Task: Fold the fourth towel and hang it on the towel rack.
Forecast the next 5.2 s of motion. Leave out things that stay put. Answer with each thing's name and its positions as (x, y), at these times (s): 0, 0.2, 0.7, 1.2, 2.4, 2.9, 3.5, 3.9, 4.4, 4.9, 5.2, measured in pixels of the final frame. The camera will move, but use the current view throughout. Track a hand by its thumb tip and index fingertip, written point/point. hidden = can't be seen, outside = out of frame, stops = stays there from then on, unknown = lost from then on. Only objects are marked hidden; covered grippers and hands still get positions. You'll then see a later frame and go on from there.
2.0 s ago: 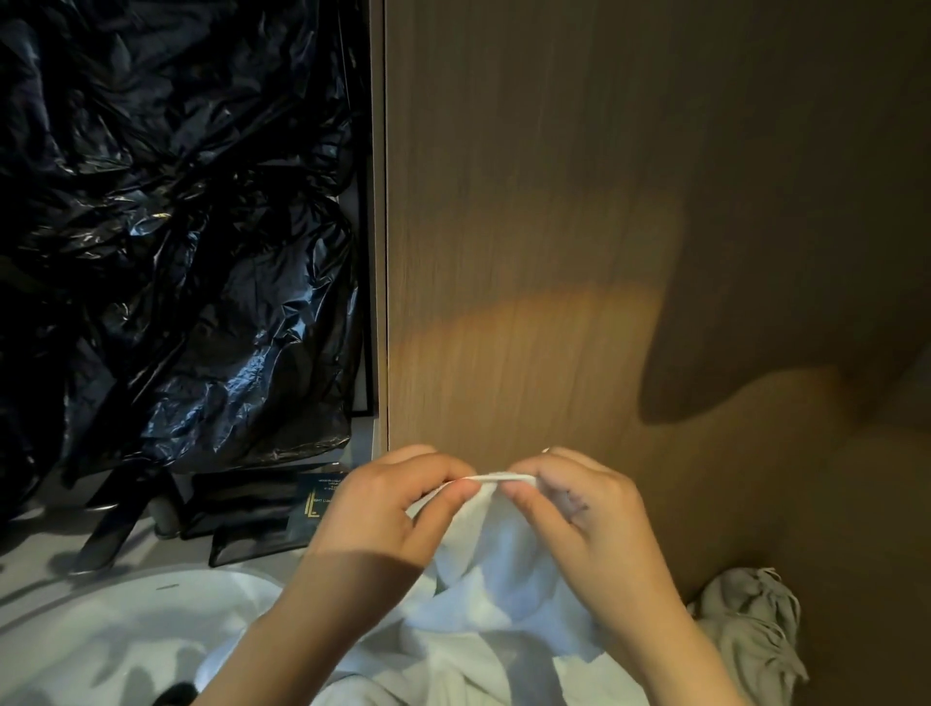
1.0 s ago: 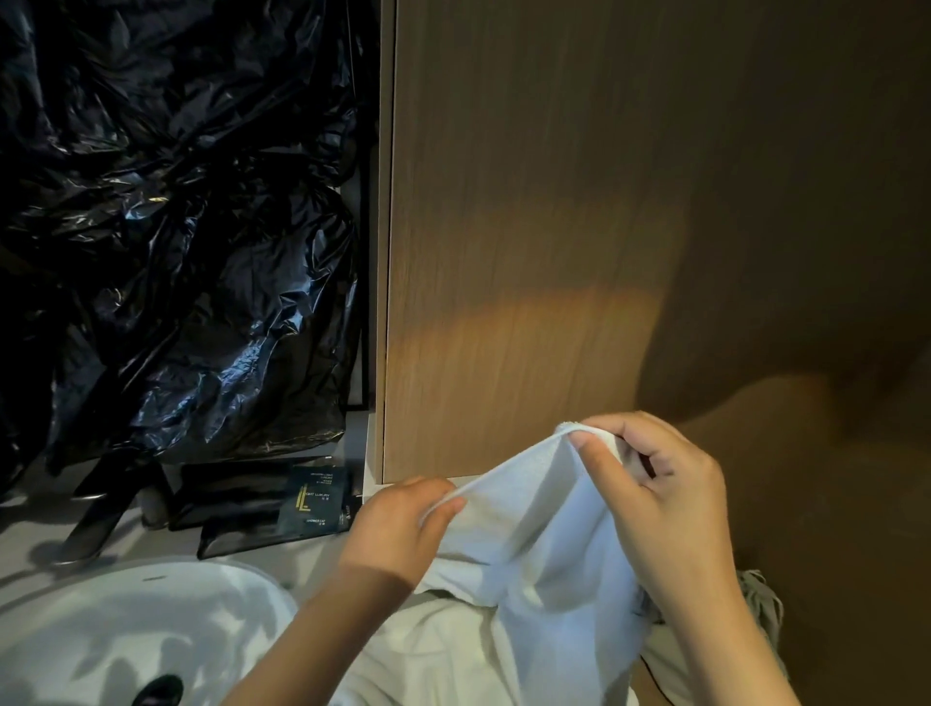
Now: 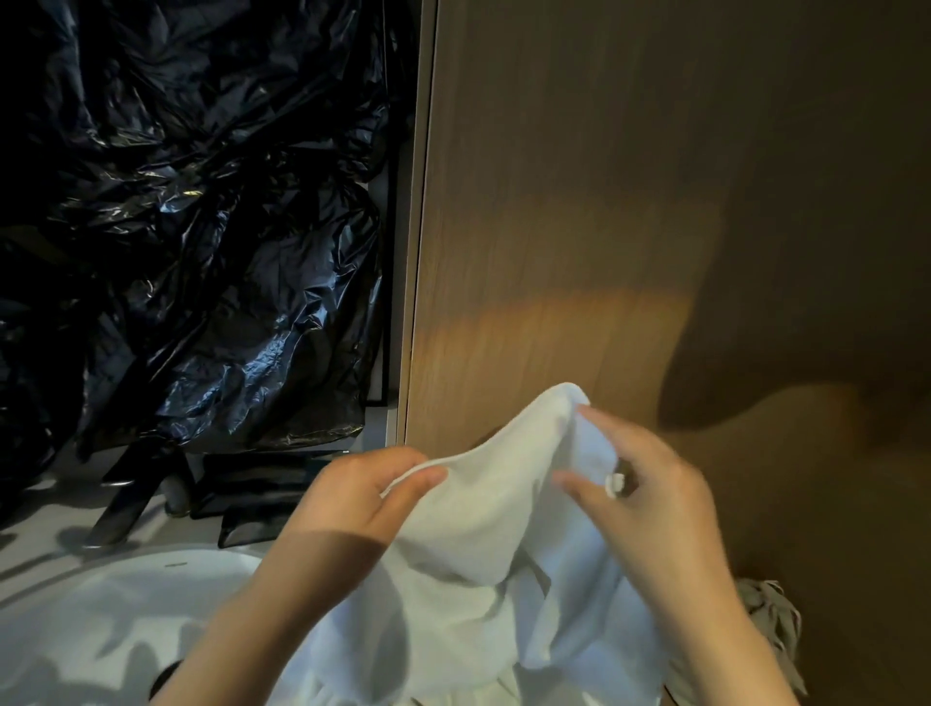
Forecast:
white hand towel: (509, 560) (498, 587) (531, 542) (516, 563) (462, 661) (468, 650) (506, 674) (518, 687) (515, 679) (457, 496) (439, 479)
left hand: (436, 469)/(427, 498) (476, 470)/(481, 489) (411, 457)/(428, 473) (389, 454)/(404, 481) (375, 643)/(378, 636) (351, 608)/(351, 617) (445, 570)/(457, 562) (458, 583)/(482, 575) (458, 573)/(487, 561) (445, 306)/(479, 297) (429, 251)/(457, 232)
right hand: (554, 472)/(571, 403) (489, 495)/(489, 422) (615, 396)/(605, 393) (591, 463)/(614, 415) (460, 592)/(437, 548) (463, 597)/(461, 594) (483, 571)/(483, 590) (485, 570)/(484, 585) (489, 551)/(491, 558) (499, 356)/(491, 383) (491, 391)/(487, 413)

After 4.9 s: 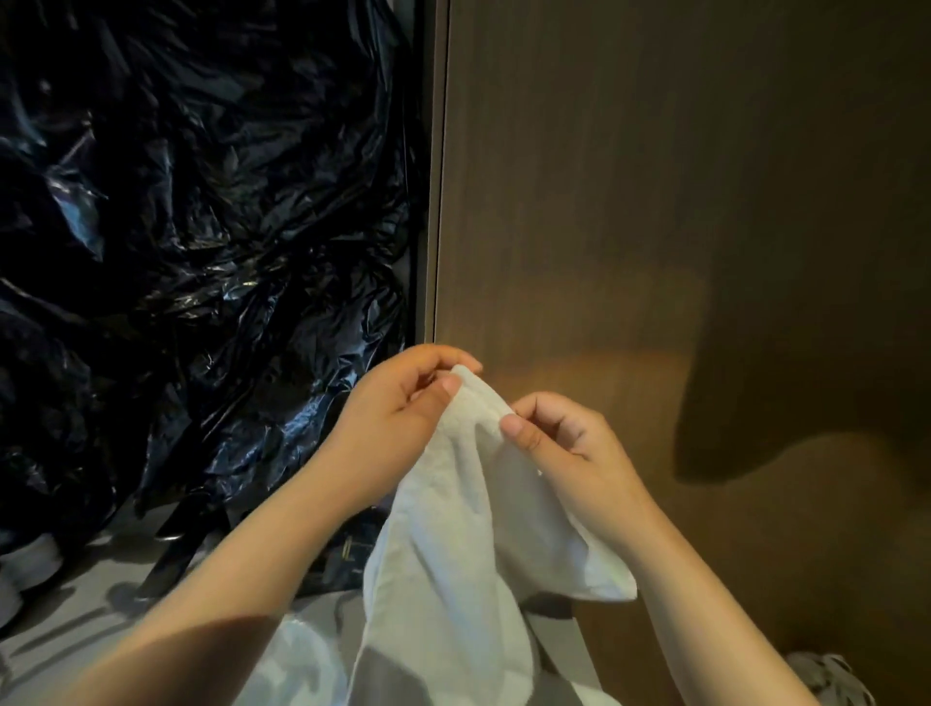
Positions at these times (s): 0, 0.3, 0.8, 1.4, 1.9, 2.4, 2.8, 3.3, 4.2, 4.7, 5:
white hand towel: (465, 546) (451, 531) (431, 544) (434, 527) (504, 446) (492, 481) (477, 505) (502, 621) (524, 671) (548, 618) (567, 603)
left hand: (453, 375)/(482, 367) (439, 330)/(461, 315) (400, 338)/(415, 322) (372, 331)/(388, 318) (323, 273)/(334, 263) (314, 311)/(325, 298) (370, 343)/(369, 330) (486, 526)/(494, 513) (503, 628)/(499, 632) (465, 611)/(450, 656) (442, 607)/(437, 627)
right hand: (500, 418)/(494, 441) (498, 448)/(495, 469) (525, 532)/(524, 541) (612, 537)/(605, 544) (721, 306)/(704, 295) (700, 342)/(691, 344) (676, 408)/(671, 407) (528, 538)/(515, 520) (522, 576)/(510, 586) (576, 525)/(561, 524) (633, 491)/(616, 491)

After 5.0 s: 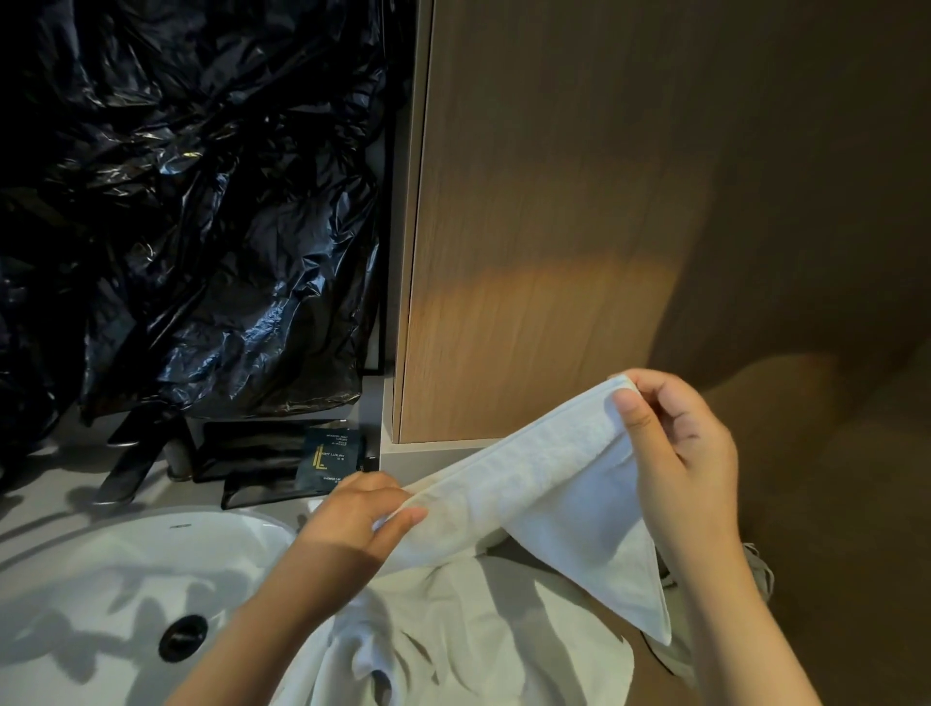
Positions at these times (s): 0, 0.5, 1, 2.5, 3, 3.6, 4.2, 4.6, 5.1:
white hand towel: (545, 495) (554, 465) (556, 454) (475, 486) (475, 489) (454, 505) (473, 506) (493, 481) (523, 455)
left hand: (420, 503)/(414, 521) (379, 434)/(380, 443) (358, 440)/(360, 450) (328, 336)/(319, 338) (340, 340)/(330, 339) (471, 393)/(480, 367) (456, 431)/(458, 417) (437, 463)/(439, 466) (377, 447)/(377, 459)
right hand: (623, 388)/(607, 387) (660, 320)/(649, 320) (705, 295)/(689, 291) (672, 381)/(663, 382) (675, 390)/(668, 391) (499, 409)/(483, 389) (497, 384)/(487, 399) (555, 287)/(538, 299) (647, 255)/(629, 263)

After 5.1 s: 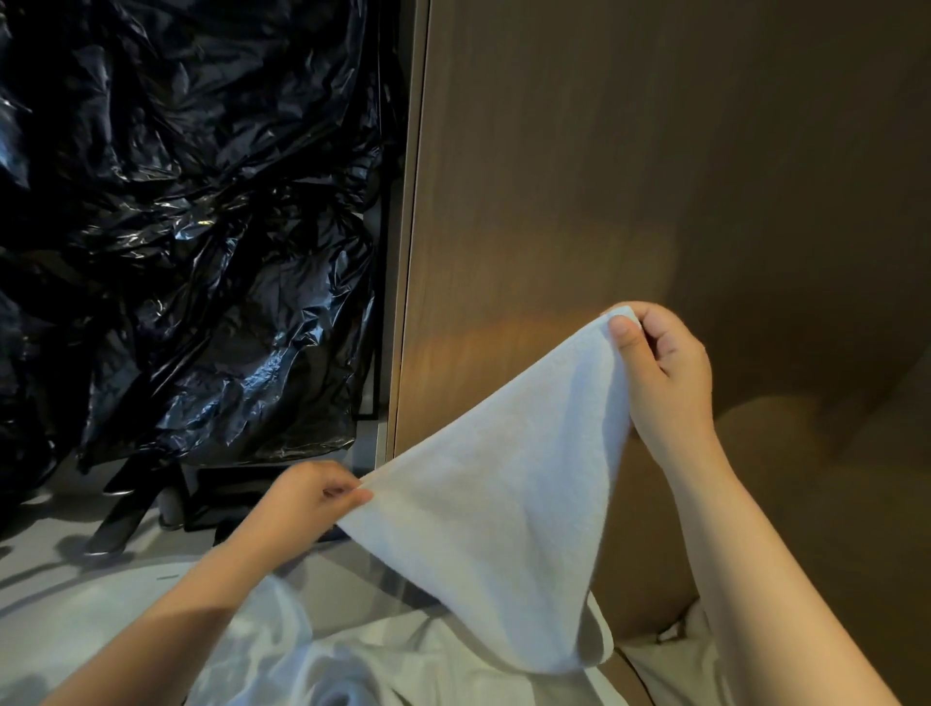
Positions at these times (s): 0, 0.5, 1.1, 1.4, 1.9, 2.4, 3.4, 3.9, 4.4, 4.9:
white hand towel: (509, 502) (522, 447) (478, 446) (468, 484) (463, 464) (485, 480) (456, 533) (455, 522) (459, 526) (456, 535)
left hand: (369, 495)/(368, 507) (322, 309)/(322, 296) (298, 289)/(295, 289) (312, 304)/(302, 303) (330, 333)/(326, 335) (430, 340)/(433, 350) (470, 404)/(498, 403) (460, 397)/(490, 388) (474, 399)/(507, 414) (474, 410)/(482, 420)
right hand: (616, 313)/(600, 321) (717, 287)/(694, 298) (695, 322)/(680, 329) (657, 343)/(649, 347) (637, 386)/(638, 386) (595, 362)/(585, 347) (496, 421)/(501, 403) (506, 395)/(488, 402) (516, 387)/(499, 393) (503, 389)/(492, 398)

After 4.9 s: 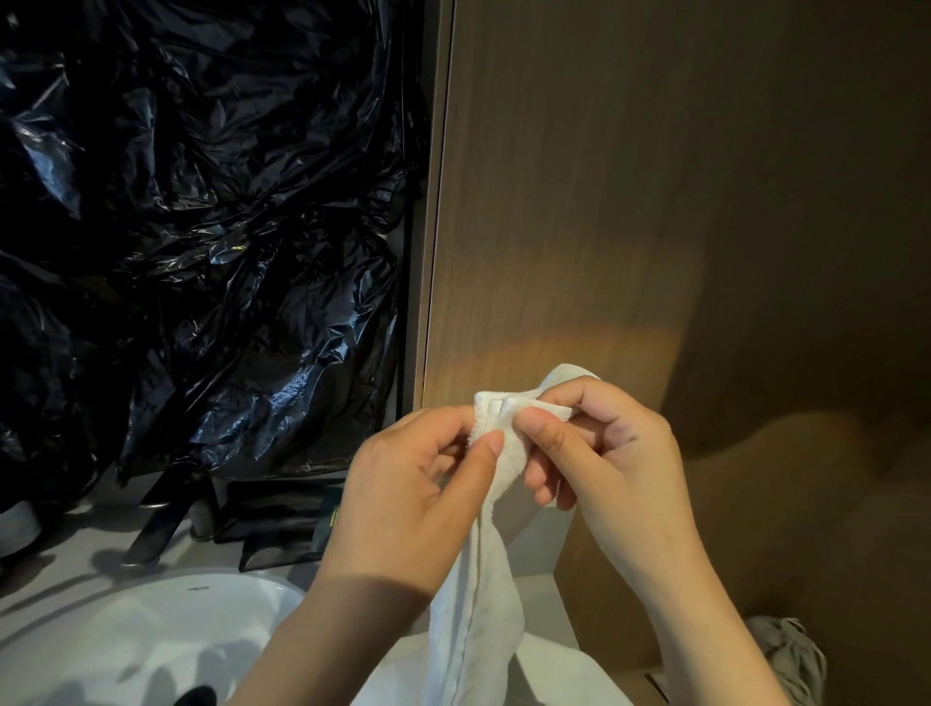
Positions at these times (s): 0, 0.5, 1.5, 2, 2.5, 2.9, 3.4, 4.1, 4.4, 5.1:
white hand towel: (480, 560) (437, 475) (502, 523) (539, 535) (550, 551) (551, 541) (557, 558) (496, 528) (466, 545) (457, 547)
left hand: (497, 433)/(505, 442) (399, 302)/(416, 322) (525, 337)/(540, 338) (524, 460)/(517, 459) (469, 549)/(453, 570) (443, 542)/(430, 561) (429, 602)/(412, 628) (338, 487)/(337, 468) (325, 470)/(330, 468) (317, 502)/(318, 499)
right hand: (527, 412)/(515, 420) (583, 398)/(606, 415) (561, 348)/(546, 311) (600, 361)/(594, 367) (624, 355)/(622, 371) (656, 364)/(649, 375) (661, 399)/(652, 410) (670, 465)/(657, 480) (642, 491)/(632, 505) (617, 544)/(620, 535)

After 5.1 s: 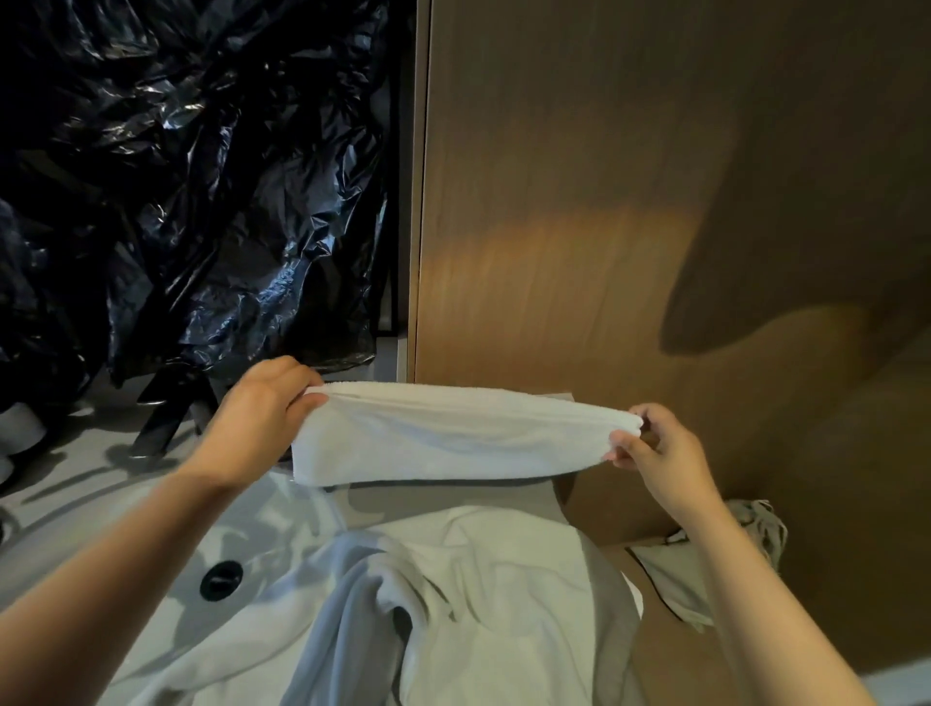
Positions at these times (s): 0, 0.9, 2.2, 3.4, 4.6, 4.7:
white hand towel: (458, 434) (458, 581) (464, 595) (463, 590) (665, 186) (750, 65)
left hand: (315, 393)/(316, 390) (322, 653)/(313, 649) (471, 552)/(465, 538) (544, 536)/(521, 503) outside/(600, 7) outside
right hand: (614, 430)/(618, 422) (627, 651)/(630, 645) (568, 660)/(564, 682) (577, 640)/(570, 674) outside/(922, 108) outside

